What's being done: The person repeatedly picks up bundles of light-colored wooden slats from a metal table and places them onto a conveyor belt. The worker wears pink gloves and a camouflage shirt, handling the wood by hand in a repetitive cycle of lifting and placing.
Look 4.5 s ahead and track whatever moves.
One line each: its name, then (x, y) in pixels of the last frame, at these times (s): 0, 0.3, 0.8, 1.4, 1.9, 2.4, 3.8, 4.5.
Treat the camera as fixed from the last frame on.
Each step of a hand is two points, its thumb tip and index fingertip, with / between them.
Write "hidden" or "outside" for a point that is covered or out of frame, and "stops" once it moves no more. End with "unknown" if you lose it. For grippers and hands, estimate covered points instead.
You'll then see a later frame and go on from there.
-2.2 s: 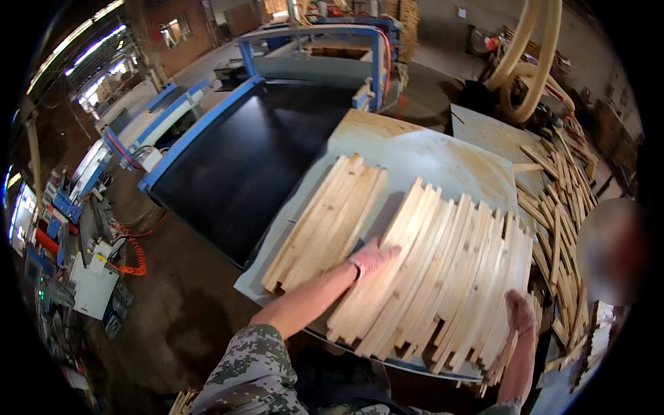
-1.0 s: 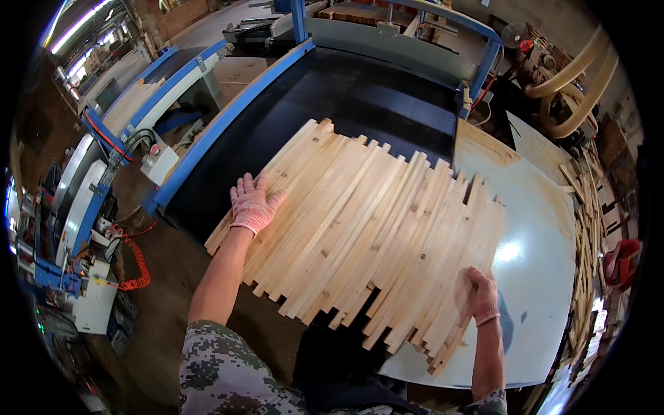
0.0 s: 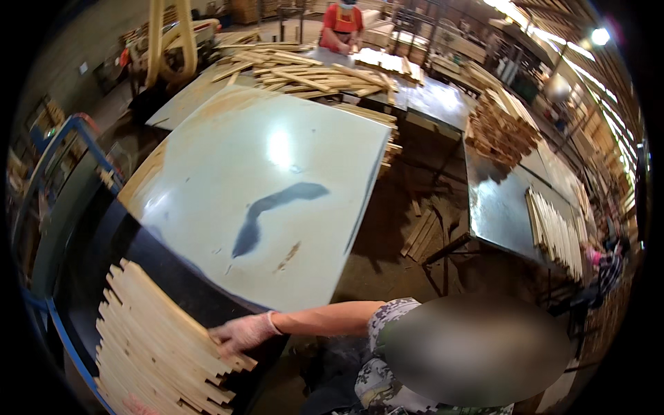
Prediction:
wide bundle of pale wooden slats: (161, 348) (180, 332) hidden hidden hidden hidden hidden hidden
left hand: (122, 394)/(113, 393) (245, 290)/(251, 274) (430, 267)/(419, 263) (414, 178)/(404, 178) (414, 152)/(405, 155) (431, 126)/(425, 130) (385, 79)/(380, 79) (396, 75)/(385, 71)
right hand: (221, 355)/(216, 346) (355, 322)/(336, 323) (439, 293)/(438, 299) (443, 248)/(444, 253) (440, 210)/(436, 217) (444, 139)/(442, 145) (417, 91)/(422, 93) (416, 85)/(423, 87)

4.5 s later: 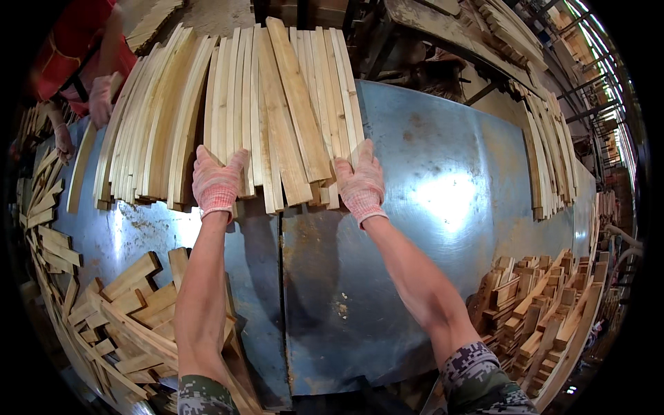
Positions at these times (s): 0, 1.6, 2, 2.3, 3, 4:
bundle of pale wooden slats: (282, 119) (382, 378) (398, 392) (408, 397) (386, 374) (392, 342)
pair of wide wooden slats: (293, 109) (397, 338) (420, 395) (537, 379) (548, 351) (546, 342)
left hand: (245, 152)/(200, 148) (392, 390)/(381, 376) outside/(362, 410) (396, 410)/(391, 396) (361, 400)/(355, 385) (308, 344)/(286, 321)
right hand: (340, 162)/(373, 143) (386, 386)/(394, 363) outside/(442, 392) outside/(547, 407) (537, 409)/(560, 398) (412, 339)/(427, 317)

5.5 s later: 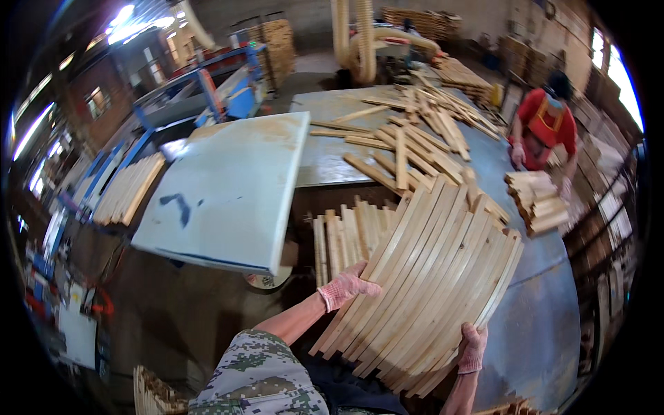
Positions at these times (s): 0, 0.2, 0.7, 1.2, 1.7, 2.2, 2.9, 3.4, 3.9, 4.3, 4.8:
bundle of pale wooden slats: (425, 285) (350, 261) (216, 236) (183, 205) (166, 192) (156, 189) (149, 192) (130, 185) (85, 172) stops
left hand: (379, 291)/(379, 265) (307, 270)/(311, 251) (197, 219)/(198, 218) (175, 198)/(165, 190) (157, 188)/(152, 182) (155, 196)/(159, 186) (145, 197)/(148, 187) (103, 202)/(96, 199) (95, 205)/(91, 198) (97, 230)/(107, 233) (113, 241)/(122, 247)
right hand: (467, 325)/(473, 312) (409, 290)/(417, 275) (254, 234)/(257, 232) (200, 200)/(210, 195) (173, 184)/(185, 180) (158, 186)/(166, 172) (168, 183)/(175, 171) (172, 180)/(182, 173) (162, 188)/(174, 183) (145, 210)/(155, 205) (127, 249)/(137, 246)

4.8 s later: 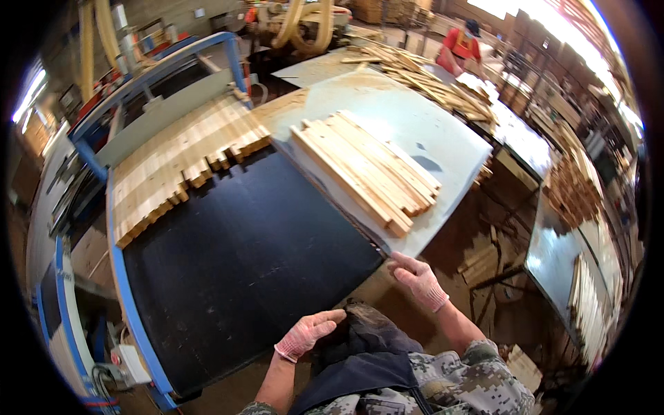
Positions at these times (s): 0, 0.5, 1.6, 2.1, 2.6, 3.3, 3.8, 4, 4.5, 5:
small bundle of pale wooden slats: (365, 169) (365, 169) (360, 161) (297, 207) (163, 305) (183, 281) hidden hidden hidden hidden
left hand: (334, 323)/(343, 314) (358, 258)/(344, 238) (376, 203)/(342, 193) (314, 252)/(277, 240) (190, 332)/(161, 328) (281, 297)/(280, 282) (393, 292)/(388, 296) (373, 305)/(361, 304) (457, 248)/(454, 250) (505, 248)/(502, 250)
right hand: (397, 271)/(393, 255) (443, 199)/(449, 186) (387, 143)/(390, 147) (330, 194)/(343, 195) (189, 293)/(205, 287) (328, 338)/(329, 337) (458, 347)/(449, 354) (443, 359)/(435, 365) (514, 308)/(511, 316) (553, 292)/(565, 288)

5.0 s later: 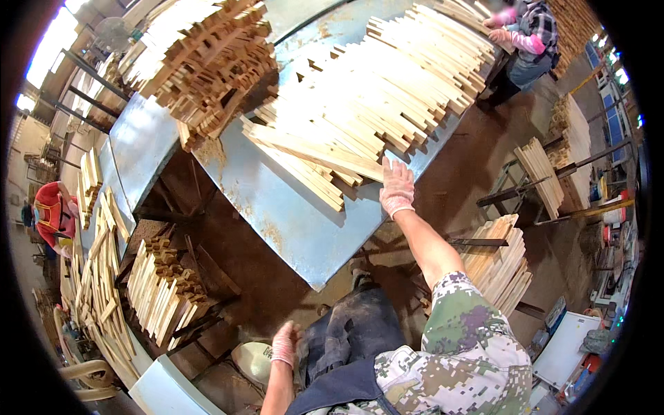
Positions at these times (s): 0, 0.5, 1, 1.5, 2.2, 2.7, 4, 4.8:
single flat wooden slat: (316, 153) (348, 185) (475, 247) (529, 284) (495, 296) hidden hidden hidden
bundle of uneven wooden slats: (327, 130) (327, 130) (327, 130) (327, 130) (327, 130) (327, 130) (318, 125) (323, 154)
left hand: (290, 322)/(293, 326) (322, 273)/(321, 270) (347, 302)/(349, 299) (345, 301)/(345, 303) (328, 323)/(327, 324) (309, 297)/(311, 301) (258, 186)/(244, 185) (286, 199)/(283, 197)
right hand: (385, 184)/(389, 156) (388, 235)/(382, 233) (483, 311)/(449, 301) (498, 334)/(488, 325) (466, 335)/(460, 335) (511, 278)/(521, 272) (390, 112)/(393, 103) (393, 147)/(390, 146)

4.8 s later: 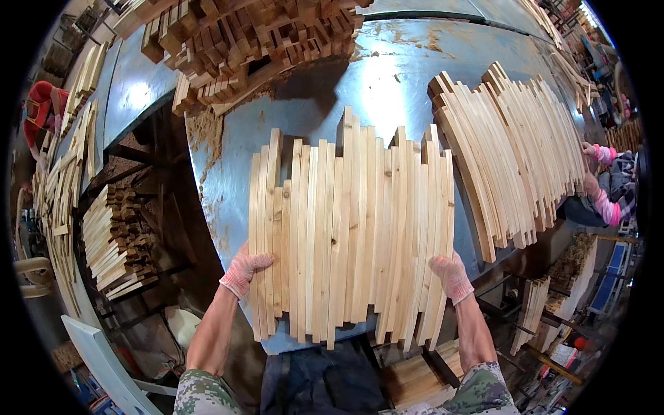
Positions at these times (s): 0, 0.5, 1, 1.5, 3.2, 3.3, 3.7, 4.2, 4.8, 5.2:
bundle of uneven wooden slats: (351, 237) (317, 289) (157, 399) outside outside outside hidden hidden hidden hidden
left hand: (273, 259)/(273, 237) (247, 321)/(245, 292) (168, 410)/(152, 380) outside outside outside outside (230, 384)/(228, 378) (214, 306)/(207, 315) (341, 265)/(335, 256)
right hand: (436, 256)/(432, 243) (427, 286)/(419, 271) (236, 347)/(240, 320) (126, 389)/(126, 380) outside outside outside (320, 386)/(326, 387) (381, 355)/(384, 350) (533, 244)/(550, 245)

